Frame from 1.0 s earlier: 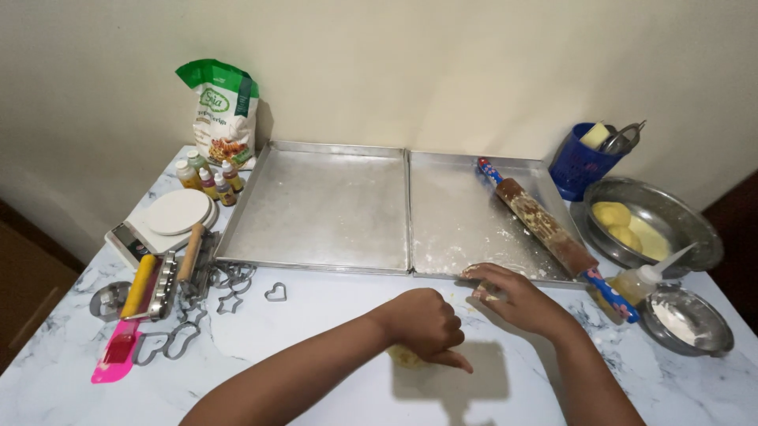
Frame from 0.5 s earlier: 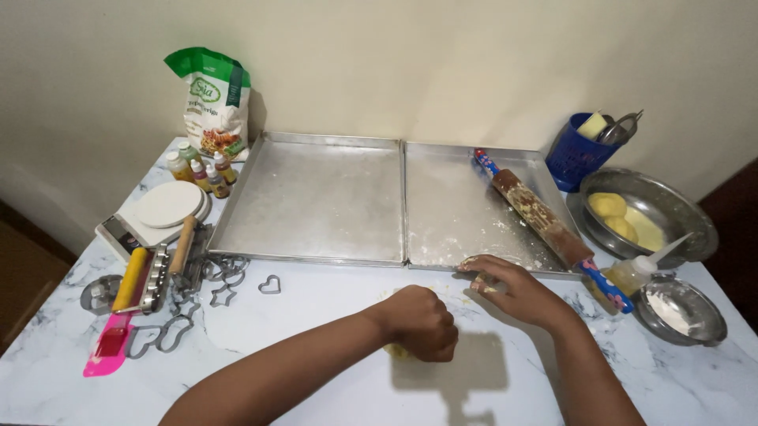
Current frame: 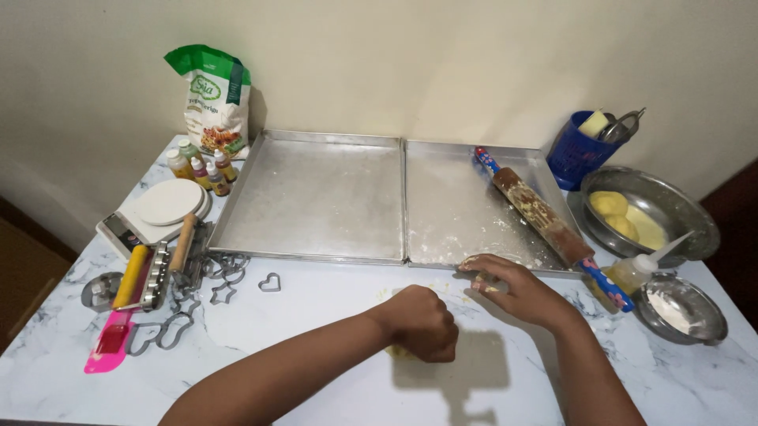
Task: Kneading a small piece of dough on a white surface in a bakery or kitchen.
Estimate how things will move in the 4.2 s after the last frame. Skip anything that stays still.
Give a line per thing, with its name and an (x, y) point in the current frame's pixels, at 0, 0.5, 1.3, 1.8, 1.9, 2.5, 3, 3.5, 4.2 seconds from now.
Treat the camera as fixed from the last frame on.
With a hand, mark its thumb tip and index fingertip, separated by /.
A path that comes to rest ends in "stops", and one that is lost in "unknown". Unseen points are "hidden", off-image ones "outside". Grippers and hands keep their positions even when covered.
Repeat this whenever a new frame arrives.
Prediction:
left hand: (447, 339)/(428, 337) (445, 335)/(425, 335) (445, 336)/(425, 334) (416, 337)/(420, 339) (421, 339)/(424, 341) (432, 359)/(422, 345) (448, 362)/(417, 332) (433, 368)/(427, 349) (457, 343)/(429, 342)

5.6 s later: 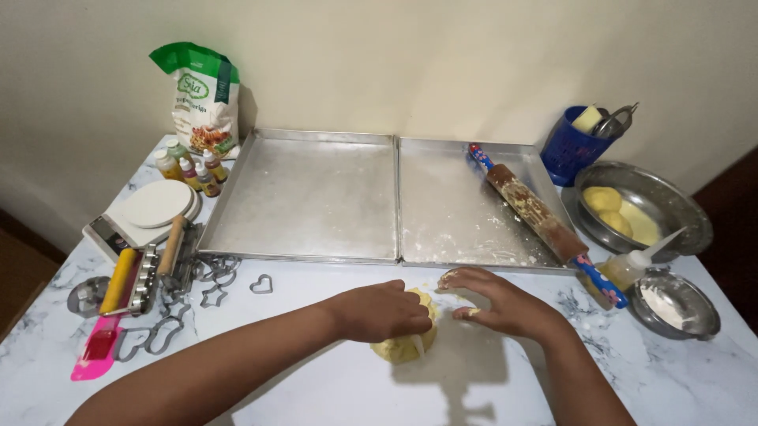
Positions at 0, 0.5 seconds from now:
small piece of yellow dough: (404, 330) (409, 315)
left hand: (411, 332)/(412, 332) (433, 352)/(439, 356)
right hand: (453, 320)/(441, 287) (446, 361)/(410, 280)

